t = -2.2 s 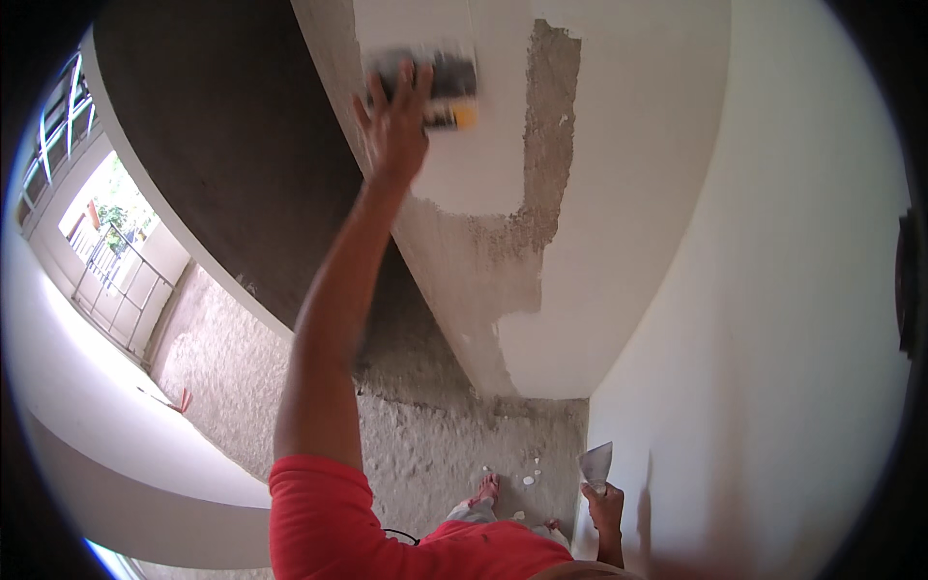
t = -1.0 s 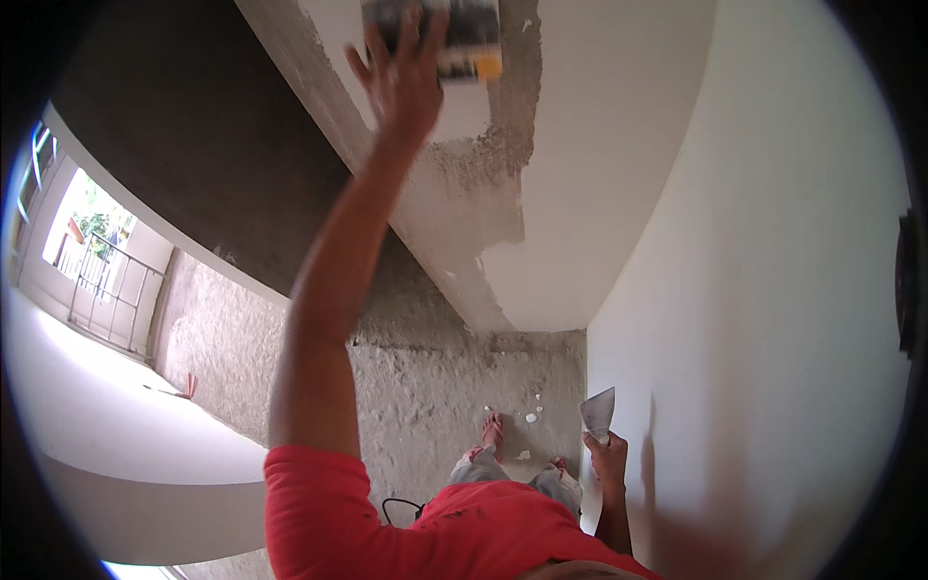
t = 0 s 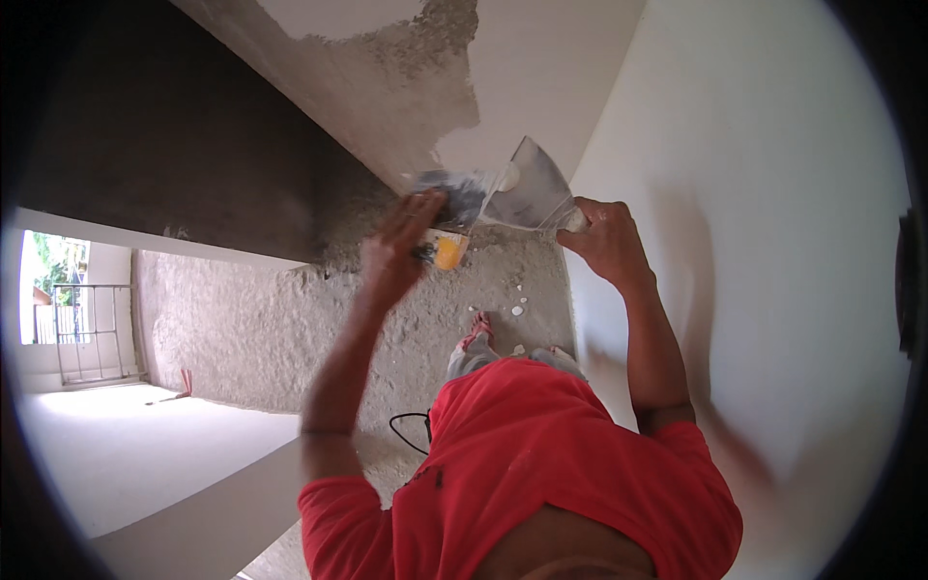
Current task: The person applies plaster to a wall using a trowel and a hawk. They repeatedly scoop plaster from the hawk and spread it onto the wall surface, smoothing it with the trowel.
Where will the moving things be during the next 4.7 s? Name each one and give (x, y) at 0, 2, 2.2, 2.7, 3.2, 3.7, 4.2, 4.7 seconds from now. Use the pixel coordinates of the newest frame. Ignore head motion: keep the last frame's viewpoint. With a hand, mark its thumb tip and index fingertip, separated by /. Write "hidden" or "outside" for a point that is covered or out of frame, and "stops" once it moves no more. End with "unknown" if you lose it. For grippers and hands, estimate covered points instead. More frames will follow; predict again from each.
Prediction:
wide plastering blade with orange and black grip: (442, 215) hidden hidden outside outside (386, 73) (419, 166) hidden
small metal putty knife: (531, 194) (547, 256) (553, 259) (555, 260) (559, 277) (574, 294) (578, 299) (567, 302)
right hand: (563, 234)/(571, 218) (555, 293)/(563, 284) (559, 296)/(568, 286) (562, 295)/(569, 285) (569, 312)/(574, 303) (580, 326)/(584, 316) (582, 331)/(587, 322) (573, 335)/(578, 326)

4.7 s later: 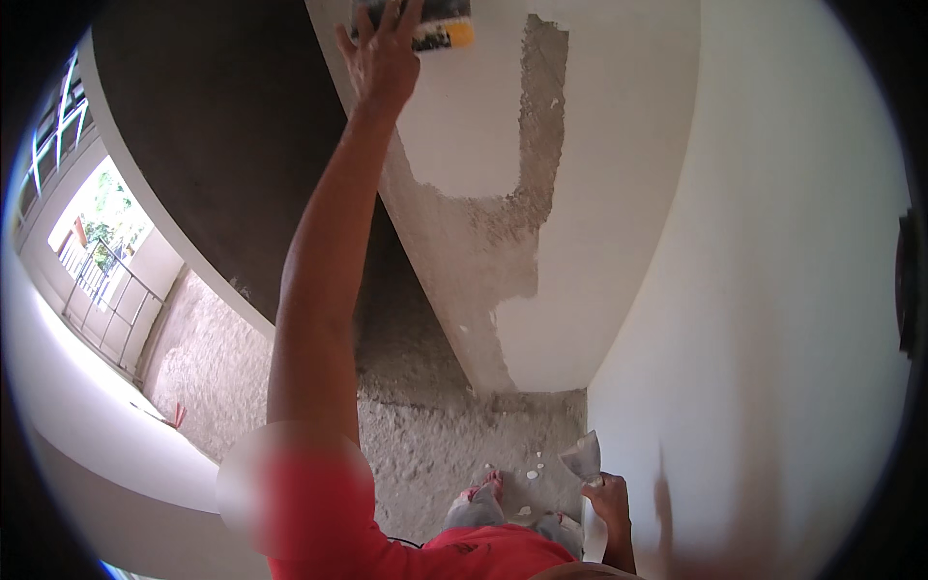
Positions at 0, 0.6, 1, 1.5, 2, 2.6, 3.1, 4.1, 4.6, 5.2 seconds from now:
wide plastering blade with orange and black grip: (413, 17) (436, 154) (453, 397) (433, 437) (514, 483) (505, 513) outside hidden hidden hidden
small metal putty knife: (584, 460) (595, 463) (609, 468) (582, 520) outside outside outside outside hidden hidden
left hand: (395, 47)/outside (425, 177)/(444, 140) (444, 420)/(446, 403) (425, 446)/(422, 441) (507, 483)/(506, 481) (504, 515)/(510, 507) outside unknown
right hand: (585, 488)/(592, 481) (594, 490)/(601, 484) (604, 497)/(613, 491) (564, 545)/(575, 543) outside outside outside outside unknown

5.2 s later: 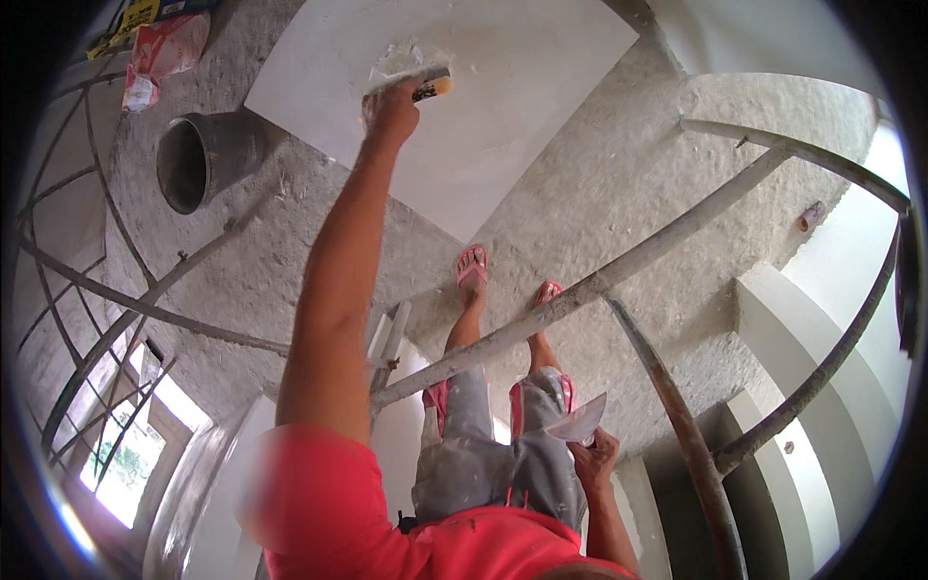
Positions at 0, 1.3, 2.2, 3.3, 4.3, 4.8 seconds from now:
wide plastering blade with orange and black grip: (416, 87) (383, 113) (433, 102) (371, 72) (430, 461) (546, 552)
small metal putty knife: (580, 422) (581, 419) (578, 420) (577, 422) (552, 379) (631, 519)
left hand: (402, 107)/(421, 82) (399, 116)/(405, 92) (413, 110)/(416, 103) (372, 93)/(371, 88) (451, 466)/(449, 436) (531, 547)/(546, 557)
right hand: (570, 435)/(576, 431) (573, 436)/(578, 431) (569, 438)/(578, 433) (571, 439)/(579, 435) (563, 435)/(580, 403) (607, 527)/(619, 520)

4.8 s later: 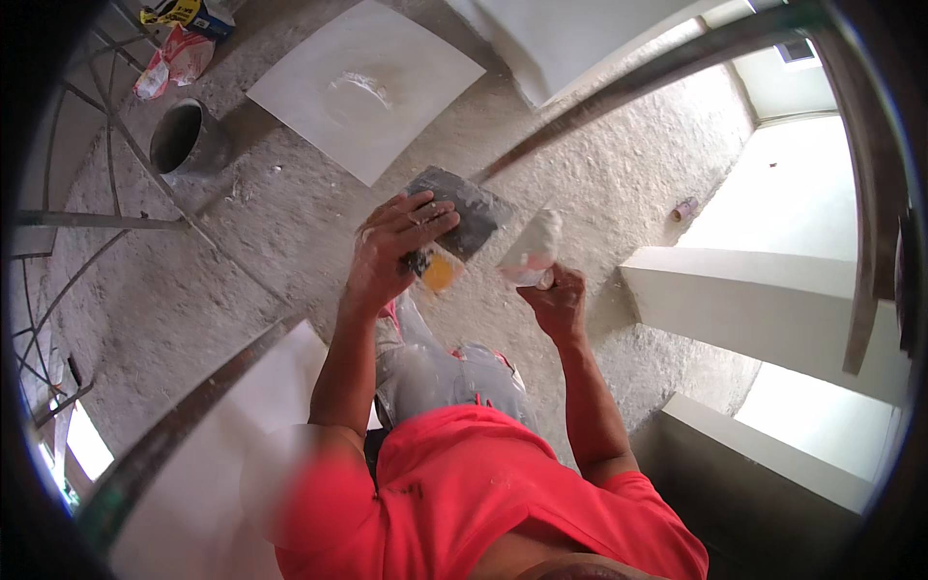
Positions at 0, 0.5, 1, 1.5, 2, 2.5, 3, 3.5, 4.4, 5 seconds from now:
wide plastering blade with orange and black grip: (447, 225) (532, 306) (629, 311) (676, 348) (663, 296) (702, 302) (733, 321) hidden hidden (774, 512)
small metal putty knife: (532, 255) (609, 363) (589, 395) (600, 420) (661, 444) (694, 399) (492, 190) (380, 105) (400, 55) (367, 40)
left hand: (435, 243)/(446, 215) (523, 321)/(531, 310) (610, 323)/(620, 305) (651, 348)/(672, 337) (642, 266)/(649, 285) (708, 274)/(703, 301) (736, 278)/(730, 316) unknown
right hand: (517, 283)/(524, 270) (596, 396)/(607, 382) (555, 411)/(564, 412) (561, 425)/(563, 430) (627, 399)/(615, 432) (680, 328)/(676, 356) (552, 341)/(567, 378) (393, 80)/(367, 90) (408, 18)/(394, 38) (366, 6)/(358, 19)

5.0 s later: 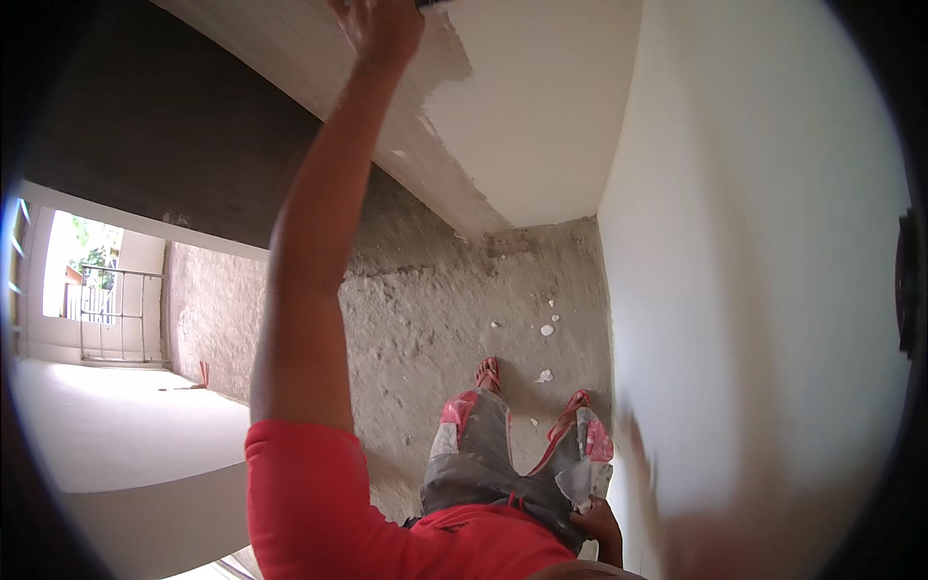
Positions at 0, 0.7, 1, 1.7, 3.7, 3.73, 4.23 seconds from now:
wide plastering blade with orange and black grip: (429, 3) outside outside (438, 66) (458, 227) (461, 232) (460, 213)
small metal putty knife: (576, 484) (567, 444) (567, 451) (578, 478) (572, 280) (560, 270) (558, 248)
right hand: (570, 516)/(577, 508) (568, 479)/(576, 471) (567, 484)/(574, 475) (573, 508)/(580, 498) (569, 326)/(584, 309) (567, 317)/(583, 302) (568, 296)/(588, 275)

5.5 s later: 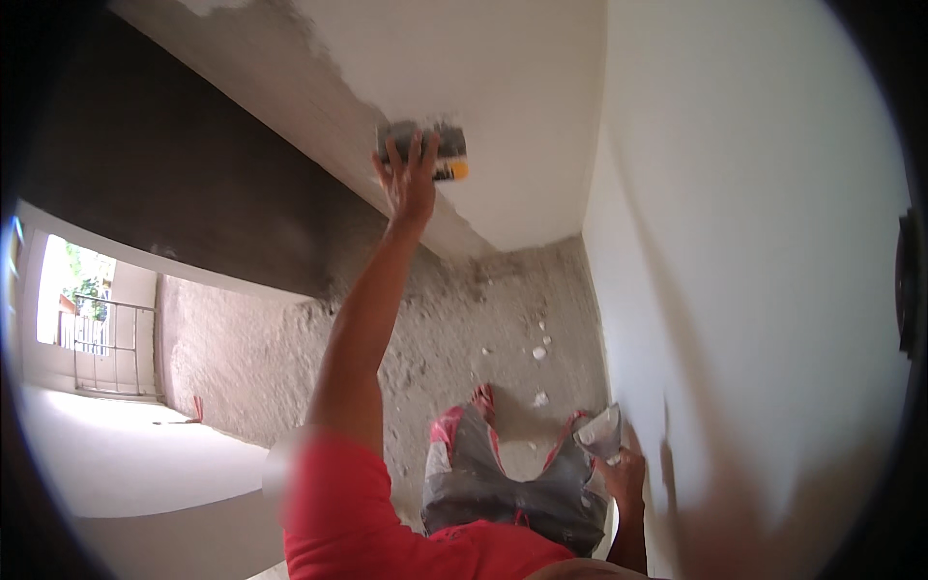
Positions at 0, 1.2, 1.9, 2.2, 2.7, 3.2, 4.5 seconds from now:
wide plastering blade with orange and black grip: (422, 151) hidden (431, 164) outside (386, 14) (434, 115) hidden
small metal putty knife: (602, 435) (584, 429) (597, 443) (575, 423) (578, 434) (591, 443) (575, 424)

